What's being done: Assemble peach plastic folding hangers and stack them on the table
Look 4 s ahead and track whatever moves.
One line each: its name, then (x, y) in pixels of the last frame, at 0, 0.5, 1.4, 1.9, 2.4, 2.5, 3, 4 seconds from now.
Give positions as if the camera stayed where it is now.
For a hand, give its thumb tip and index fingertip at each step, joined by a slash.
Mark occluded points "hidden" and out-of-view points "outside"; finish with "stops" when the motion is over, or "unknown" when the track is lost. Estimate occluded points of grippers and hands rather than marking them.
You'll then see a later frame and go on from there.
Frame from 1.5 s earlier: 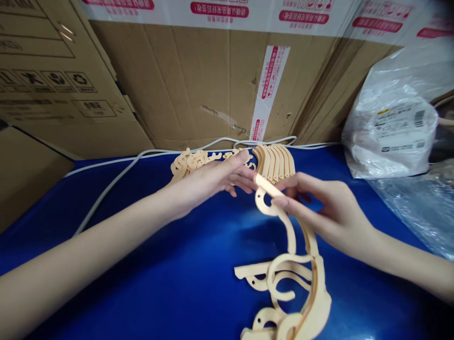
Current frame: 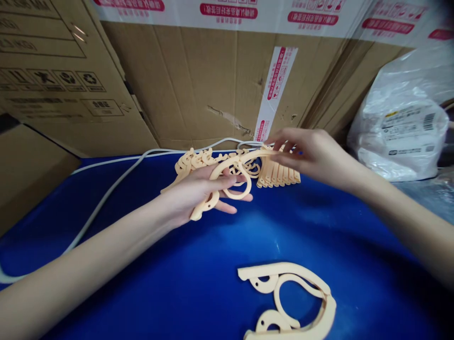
peach plastic folding hanger: (228, 172) (237, 181) (251, 158) (256, 159) (260, 159) stops
left hand: (243, 177)/(245, 173) (240, 200)/(240, 190) (264, 168)/(267, 159) (263, 173)/(270, 165) (265, 175)/(269, 168) stops
right hand: (270, 156)/(268, 151) (264, 158)/(259, 165) (279, 152)/(278, 144) (275, 151)/(272, 145) (275, 160)/(270, 149) stops

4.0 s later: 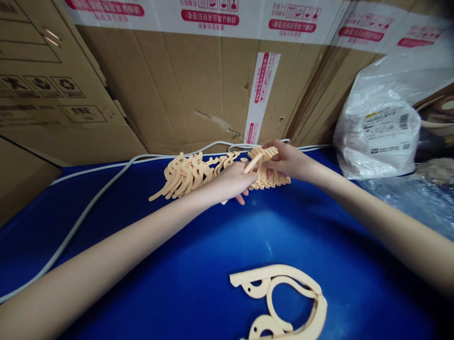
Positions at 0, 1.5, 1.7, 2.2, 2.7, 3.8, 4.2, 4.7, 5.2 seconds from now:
peach plastic folding hanger: (251, 163) (248, 159) (250, 168) (249, 154) (309, 181) (245, 169) (280, 125) (271, 161) hidden
left hand: (256, 178)/(259, 173) (252, 141)/(260, 156) (257, 151)/(254, 160) (232, 154)/(219, 173) (244, 158)/(236, 165) (244, 159)/(234, 187) (201, 145)/(205, 150) (200, 159)/(196, 148) (203, 190)/(190, 160)
right hand: (265, 165)/(260, 151) (251, 142)/(256, 169) (242, 163)/(251, 174) (259, 159)/(267, 169) (273, 132)/(261, 138) (248, 170)/(259, 186) (275, 128)/(283, 138) (277, 167)/(270, 167) (276, 171)/(266, 171)

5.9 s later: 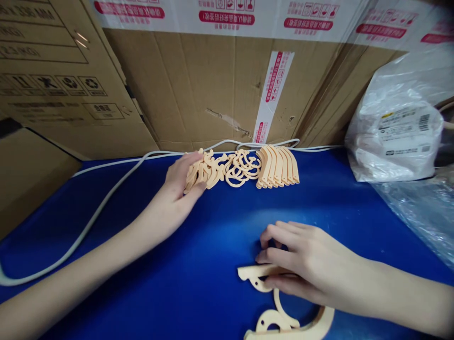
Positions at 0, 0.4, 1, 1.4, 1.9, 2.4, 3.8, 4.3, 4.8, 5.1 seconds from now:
peach plastic folding hanger: (291, 307) (286, 261) (333, 242) (318, 218) (360, 208) (300, 206) (231, 173) (222, 181) (256, 197) (273, 174)
left hand: (204, 180)/(203, 157) (255, 212)/(255, 214) (236, 177)/(235, 195) (236, 166)/(234, 173) (212, 140)/(211, 155) (230, 145)/(229, 155) (238, 191)/(239, 185) (241, 166)/(230, 183) (243, 172)/(250, 189) (248, 168)/(237, 201)
right hand: (264, 278)/(262, 268) (261, 208)/(258, 203) (251, 177)/(264, 197) (251, 170)/(263, 184) (272, 154)/(264, 179) (310, 129)/(304, 127) (289, 145)/(290, 146) (282, 147)/(283, 141) (259, 198)/(265, 206) (284, 173)/(273, 163)

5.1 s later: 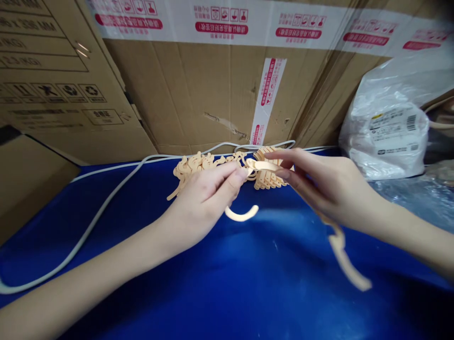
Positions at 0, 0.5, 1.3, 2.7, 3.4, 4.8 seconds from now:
peach plastic folding hanger: (270, 175) (340, 186) (257, 180) hidden hidden hidden
left hand: (245, 169)/(235, 201) (245, 154)/(243, 169) (252, 180)/(258, 189) (200, 153)/(199, 153) (232, 220)/(234, 211) (244, 257)/(243, 217)
right hand: (279, 173)/(269, 164) (282, 154)/(278, 168) (280, 182)/(283, 186) unknown

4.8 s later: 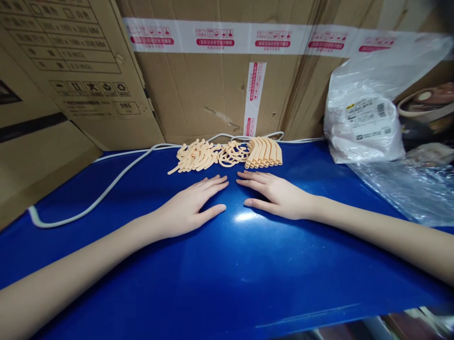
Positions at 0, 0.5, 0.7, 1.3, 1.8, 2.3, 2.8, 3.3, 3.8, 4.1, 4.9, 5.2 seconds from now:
pair of curved peach hanger arms: hidden hidden hidden hidden (274, 150) (276, 149) (276, 150) (280, 147) (241, 174) (230, 193) (237, 200) (239, 206)
right hand: (244, 205)/(235, 183) (244, 205)/(234, 183) (244, 205)/(235, 183) (244, 204)/(235, 182) (262, 140)/(260, 143) (263, 143)/(273, 143) (265, 145)/(272, 146) (272, 143)/(280, 150) (236, 175)/(243, 171) (229, 200)/(231, 193) (247, 211)/(244, 199) (249, 217)/(247, 204)

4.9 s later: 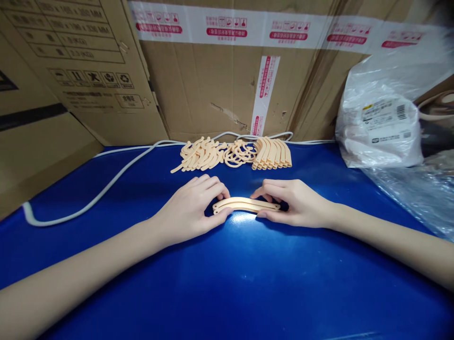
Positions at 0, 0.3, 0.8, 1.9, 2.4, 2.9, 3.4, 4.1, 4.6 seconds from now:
pair of curved peach hanger arms: (245, 204) (248, 210) (245, 213) (249, 213) (249, 213) (249, 216) (250, 217) stops
peach plastic hanger hook: hidden hidden hidden (240, 138) (258, 189) (254, 190) stops
left hand: (233, 207)/(228, 205) (232, 216)/(229, 209) (233, 218)/(226, 213) (231, 218)/(225, 212) (232, 218)/(225, 213) (231, 219)/(225, 216) (231, 222)/(225, 217) (230, 227)/(225, 219) (233, 229)/(225, 219)
right hand: (258, 217)/(253, 203) (259, 223)/(257, 209) (259, 222)/(257, 207) (241, 152)/(245, 154) (265, 202)/(265, 204) (268, 201)/(263, 203) (267, 202)/(260, 202) stops

